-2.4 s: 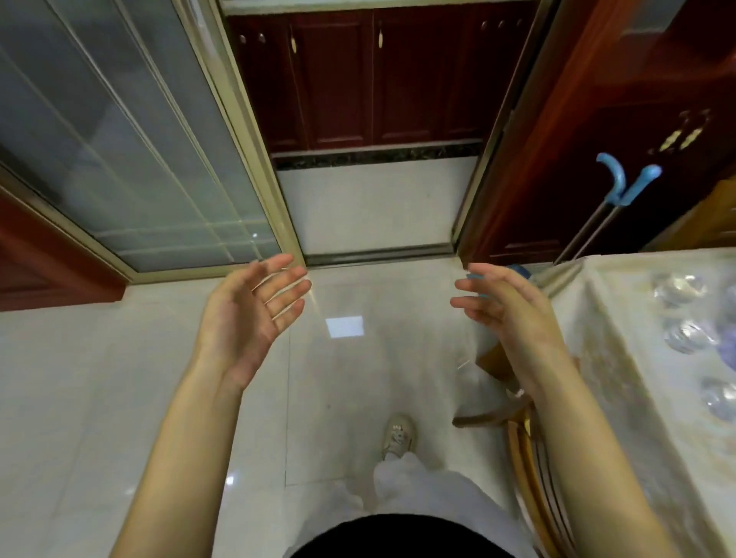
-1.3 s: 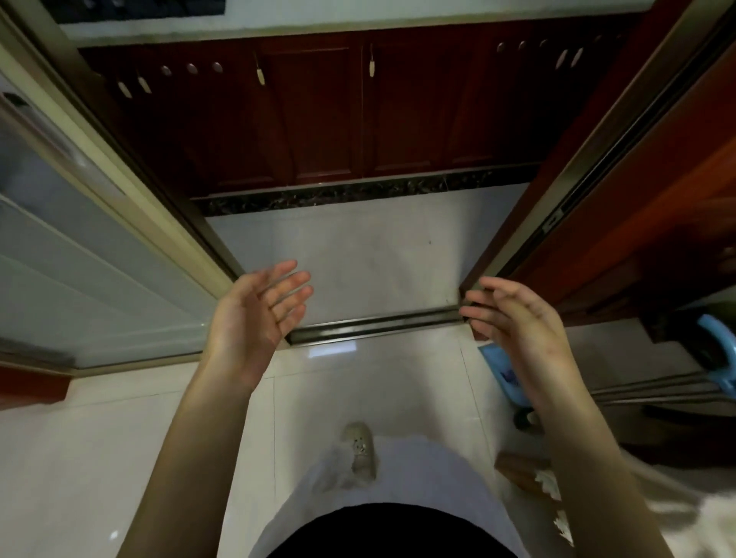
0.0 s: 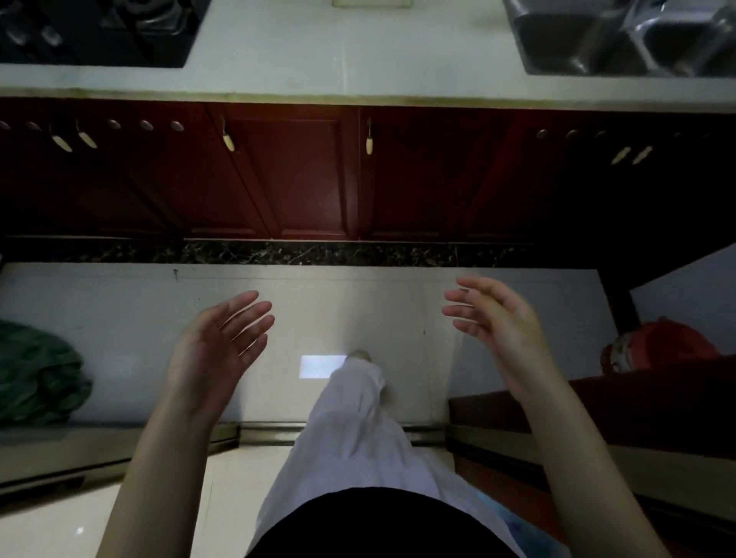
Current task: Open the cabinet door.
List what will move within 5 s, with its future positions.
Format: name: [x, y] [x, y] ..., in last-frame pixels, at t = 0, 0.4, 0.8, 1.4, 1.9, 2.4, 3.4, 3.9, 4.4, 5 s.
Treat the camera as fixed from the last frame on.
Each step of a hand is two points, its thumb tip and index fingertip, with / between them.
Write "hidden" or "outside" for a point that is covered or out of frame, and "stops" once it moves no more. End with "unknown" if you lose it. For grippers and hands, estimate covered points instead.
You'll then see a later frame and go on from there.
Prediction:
left hand: [230, 304]/[261, 293] [279, 153]/[299, 147] [254, 123]/[272, 114] [219, 124]/[227, 105] [127, 147]/[135, 130] [83, 135]/[85, 120] [167, 150]/[174, 146] [209, 155]/[220, 147] [217, 168]/[230, 156] [198, 170]/[206, 148]
right hand: [468, 290]/[454, 280] [458, 140]/[449, 127] [413, 92]/[402, 83] [350, 52]/[339, 54] [254, 80]/[243, 82] [203, 107]/[195, 103] [233, 152]/[239, 147] [230, 156]/[235, 150] [230, 165]/[232, 160] [229, 177]/[232, 177]

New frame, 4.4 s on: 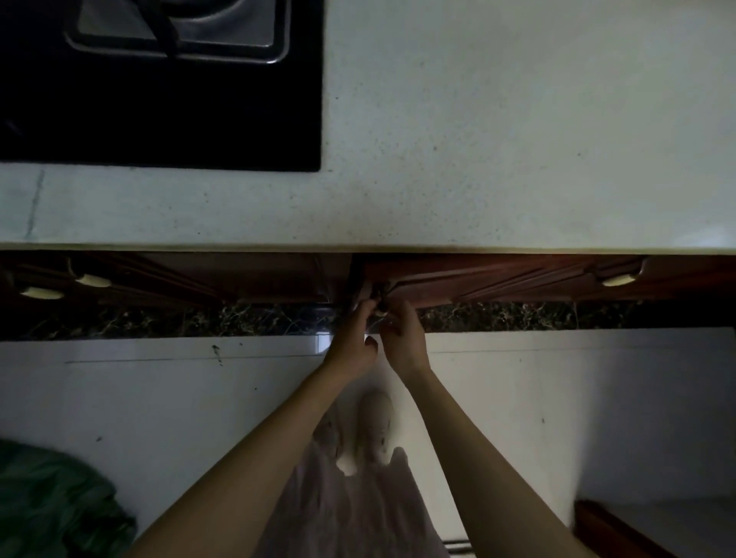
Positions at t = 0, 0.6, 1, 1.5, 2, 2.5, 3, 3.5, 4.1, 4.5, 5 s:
red wooden cabinet door: [471, 280] [488, 300] [488, 301] [491, 299] [501, 315] [511, 326] [528, 343] [558, 361] [605, 366] [622, 356] [628, 363]
left hand: [369, 341]/[380, 303] [371, 400]/[372, 339] [369, 388]/[390, 326] [370, 379]/[386, 327] [393, 406]/[409, 361] [445, 438]/[437, 409] [497, 499]/[488, 478] [566, 542]/[557, 529] outside outside outside
right hand: [388, 328]/[383, 309] [400, 368]/[398, 357] [398, 371]/[401, 354] [413, 308]/[454, 313] [423, 352]/[489, 343] [447, 393]/[513, 371] [491, 453]/[544, 409] [560, 505]/[599, 439] [697, 533]/[703, 450] outside outside

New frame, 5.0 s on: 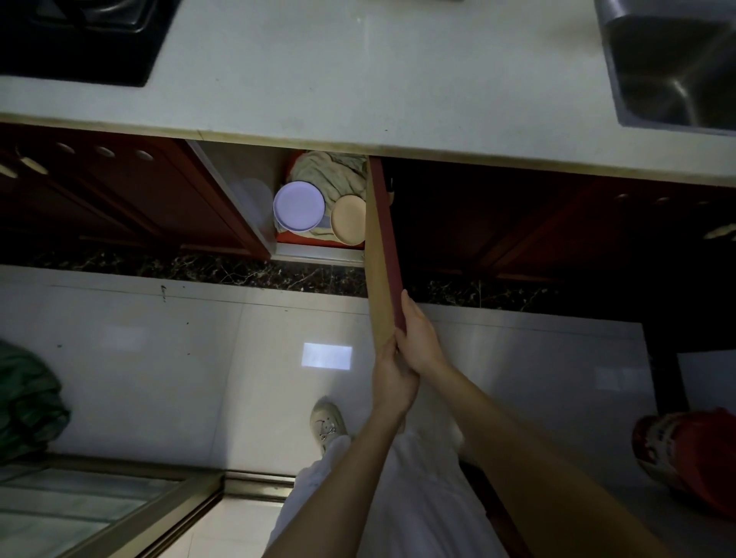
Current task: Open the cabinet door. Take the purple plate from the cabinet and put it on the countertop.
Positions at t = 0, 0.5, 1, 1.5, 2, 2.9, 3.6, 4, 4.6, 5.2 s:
left hand: [414, 356]/[403, 330] [321, 322]/[332, 303] [173, 249]/[180, 232] [128, 168]/[143, 160] [195, 200]/[203, 192] [281, 219]/[283, 218] [285, 223]/[282, 217] [282, 224]/[280, 220] [280, 211]/[278, 205] [271, 212]/[269, 202]
right hand: [399, 326]/[407, 287] [394, 287]/[381, 280] [321, 233]/[315, 223] [250, 179]/[242, 168] [281, 191]/[274, 185] [321, 220]/[313, 218] [316, 220]/[322, 210] [311, 224]/[317, 218] [316, 210]/[318, 207] [323, 212]/[328, 203]

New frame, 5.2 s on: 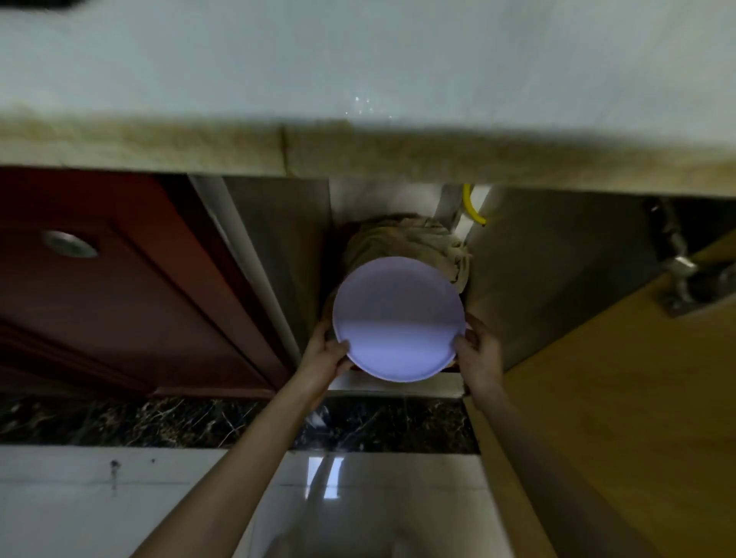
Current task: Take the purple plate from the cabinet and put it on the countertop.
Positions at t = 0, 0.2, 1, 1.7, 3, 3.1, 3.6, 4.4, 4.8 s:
purple plate: [398, 319] [405, 339] hidden hidden hidden hidden hidden hidden hidden
left hand: [353, 339]/[340, 317] [341, 364]/[345, 349] unknown
right hand: [454, 334]/[455, 314] [476, 356]/[474, 331] unknown

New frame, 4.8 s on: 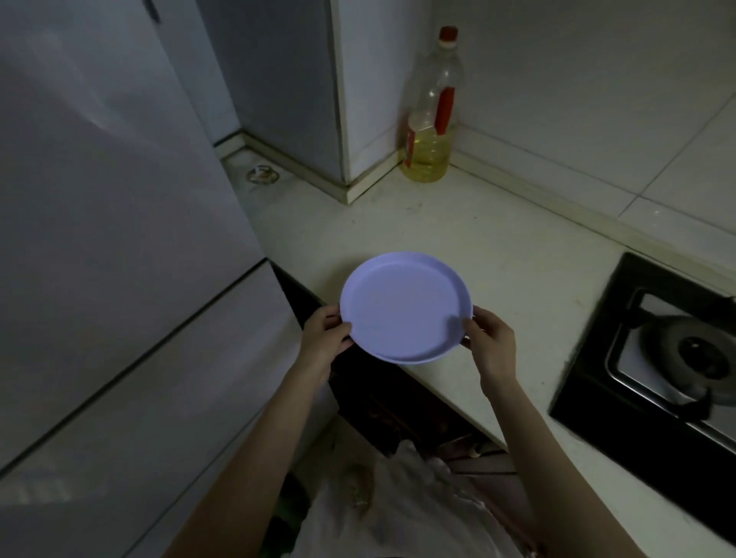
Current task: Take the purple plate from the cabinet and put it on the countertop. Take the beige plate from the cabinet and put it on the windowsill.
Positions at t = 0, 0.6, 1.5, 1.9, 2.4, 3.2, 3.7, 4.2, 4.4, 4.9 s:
purple plate: [406, 307] [452, 269] [484, 219] [491, 208] [487, 211] [488, 209] [488, 209] [488, 209] hidden hidden
left hand: [352, 324]/[347, 308] [408, 286]/[409, 276] [446, 224]/[449, 221] [453, 210]/[457, 205] [452, 208]/[453, 205] [478, 165]/[491, 160] [584, 226]/[604, 232] [715, 412]/outside outside outside
right hand: [461, 319]/[457, 309] [505, 285]/[502, 278] [525, 234]/[529, 232] [529, 224]/[533, 224] [522, 227]/[521, 229] [598, 218]/[594, 207] [727, 380]/[729, 356] outside outside unknown

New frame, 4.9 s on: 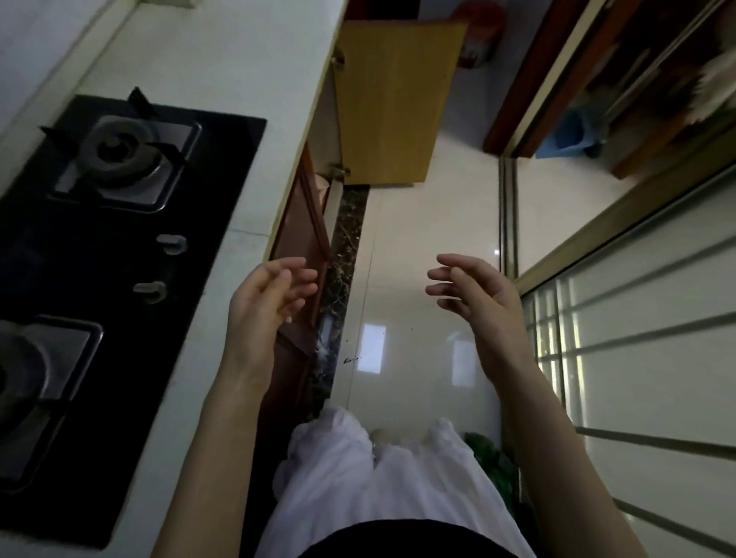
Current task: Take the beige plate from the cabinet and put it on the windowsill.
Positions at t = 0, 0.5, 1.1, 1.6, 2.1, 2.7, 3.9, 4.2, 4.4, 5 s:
beige plate: [321, 188] [321, 188] [321, 188] [321, 188] [321, 188] [321, 188] [308, 180] [305, 184] [306, 183] [311, 191]
left hand: [286, 270]/[304, 260] [324, 117]/[341, 108] [352, 44]/[368, 36] outside [364, 47]/[371, 39] [340, 120]/[339, 109] [302, 188]/[297, 190] [302, 189]/[301, 193] [299, 185]/[304, 186] [308, 195]/[304, 196]
right hand: [452, 268]/[436, 256] [477, 137]/[468, 121] [485, 64]/[478, 48] [485, 1]/outside [429, 26]/[422, 18] [374, 100]/[367, 95] [326, 180]/[327, 180] [324, 187]/[326, 189] [324, 188]/[325, 191] [331, 180]/[329, 180]

